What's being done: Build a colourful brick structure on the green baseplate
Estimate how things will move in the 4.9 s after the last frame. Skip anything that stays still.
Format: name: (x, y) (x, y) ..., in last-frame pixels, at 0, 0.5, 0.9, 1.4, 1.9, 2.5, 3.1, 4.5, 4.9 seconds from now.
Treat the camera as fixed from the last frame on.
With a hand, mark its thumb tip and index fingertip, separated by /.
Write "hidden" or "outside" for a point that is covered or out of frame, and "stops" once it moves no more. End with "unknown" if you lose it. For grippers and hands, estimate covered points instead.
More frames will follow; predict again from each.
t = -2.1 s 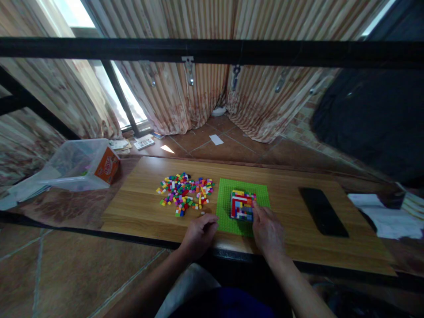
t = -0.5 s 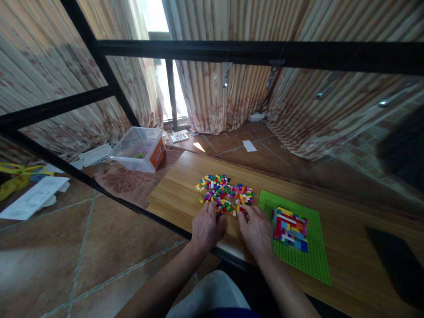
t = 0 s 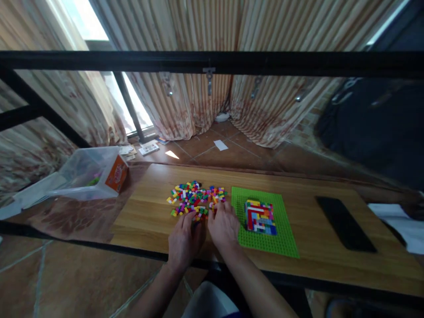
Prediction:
small yellow brick: hidden hidden hidden (237, 212) (280, 218) (274, 213) stops
small purple brick: hidden hidden hidden hidden hidden hidden hidden (202, 225) (239, 228)
left hand: (197, 224)/(197, 213) (199, 226)/(200, 215) (195, 226)/(200, 215) (193, 225)/(198, 215) (197, 224)/(198, 214) (197, 224)/(198, 215) (198, 224)/(198, 215) (206, 229)/(209, 224) (245, 232)/(244, 227)
right hand: (214, 210)/(214, 208) (217, 212)/(213, 211) (212, 210)/(210, 212) (240, 215)/(237, 214) (283, 220)/(281, 218) (278, 216)/(272, 215) (274, 209)/(271, 211) (303, 237)/(298, 230) (302, 235)/(297, 229)

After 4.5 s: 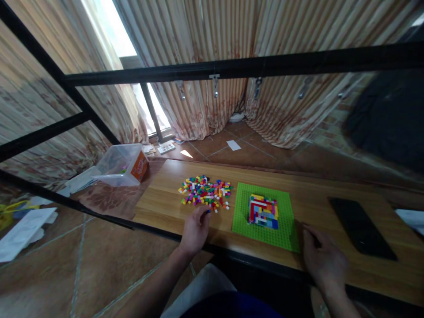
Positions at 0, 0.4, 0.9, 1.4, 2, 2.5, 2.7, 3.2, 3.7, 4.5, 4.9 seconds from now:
small purple brick: (207, 212) (240, 217) (265, 211) hidden hidden hidden hidden hidden hidden hidden hidden
left hand: (210, 216)/(213, 212) (245, 221)/(245, 216) (267, 214)/(268, 213) (271, 211)/(272, 211) (264, 211)/(265, 212) (272, 211)/(272, 212) (270, 209)/(272, 211) (269, 209)/(270, 210) (266, 207)/(269, 203) (211, 191)/(212, 186) (217, 184)/(220, 182)

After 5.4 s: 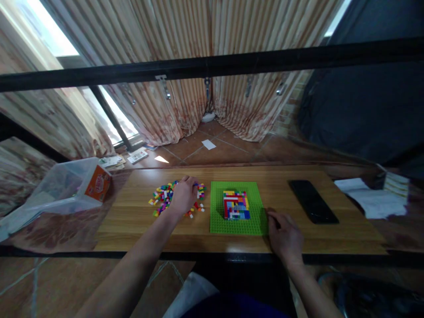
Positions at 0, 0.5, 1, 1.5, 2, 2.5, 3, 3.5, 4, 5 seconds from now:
left hand: (195, 187)/(200, 186) (239, 208)/(245, 206) (245, 207)/(249, 203) (246, 207)/(246, 212) (244, 209)/(247, 210) (244, 211)/(247, 211) (225, 222)/(228, 216) (187, 198)/(187, 197) (190, 196)/(193, 196) (223, 206)/(222, 212)

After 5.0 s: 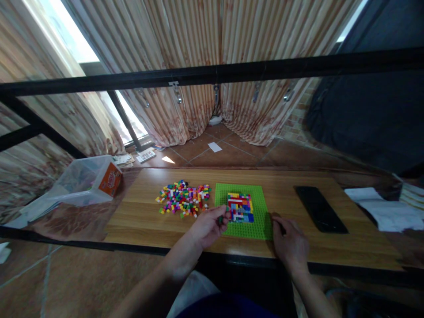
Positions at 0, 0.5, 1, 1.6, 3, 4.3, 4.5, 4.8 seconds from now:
small green brick: (227, 213) (234, 226) (248, 209) (239, 203) hidden hidden hidden hidden
small green brick: (220, 221) hidden hidden hidden (213, 232) (243, 206) stops
left hand: (227, 207)/(226, 213) (235, 218)/(234, 232) (229, 219)/(231, 231) (227, 226)/(225, 235) (207, 214)/(219, 220) stops
right hand: (276, 222)/(273, 219) (238, 231)/(233, 223) (249, 212)/(246, 210) (242, 207)/(238, 203) (241, 217)/(236, 213) (246, 207)/(245, 204) (244, 207)/(243, 204) (243, 205)/(242, 204)

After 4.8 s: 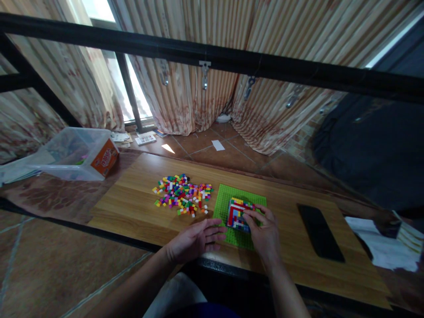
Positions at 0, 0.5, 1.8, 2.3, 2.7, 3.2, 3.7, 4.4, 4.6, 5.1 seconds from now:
small white brick: (206, 212) (206, 212) (206, 212) (205, 208) (228, 231) (245, 216) (242, 214) (243, 215) (242, 215) hidden
left hand: (208, 220)/(220, 223) (208, 221)/(219, 222) (194, 231)/(195, 226) (195, 233)/(196, 226) (198, 232)/(197, 227) (173, 221)/(176, 216) (152, 202)/(151, 197) (155, 202)/(156, 199) stops
right hand: (246, 215)/(244, 212) (246, 214)/(245, 212) (210, 224)/(203, 218) (208, 217)/(201, 210) (231, 237)/(224, 233) (248, 220)/(244, 217) (244, 216)/(243, 214) (244, 216)/(242, 216) (244, 216)/(242, 215) (250, 215)/(250, 209)

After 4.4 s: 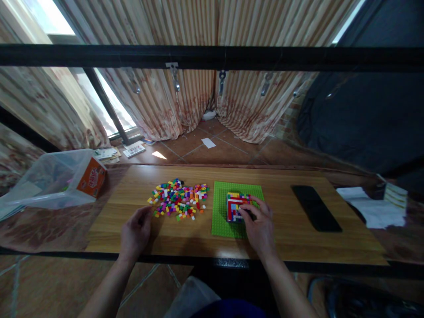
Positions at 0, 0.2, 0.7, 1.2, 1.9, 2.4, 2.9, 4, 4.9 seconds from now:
right hand: (242, 209)/(240, 209) (242, 209)/(240, 208) (248, 207)/(247, 201) (243, 206)/(247, 199) (212, 208)/(210, 208) (205, 206)/(206, 210) (206, 206)/(203, 204) (249, 211)/(245, 208) (243, 208)/(243, 204)

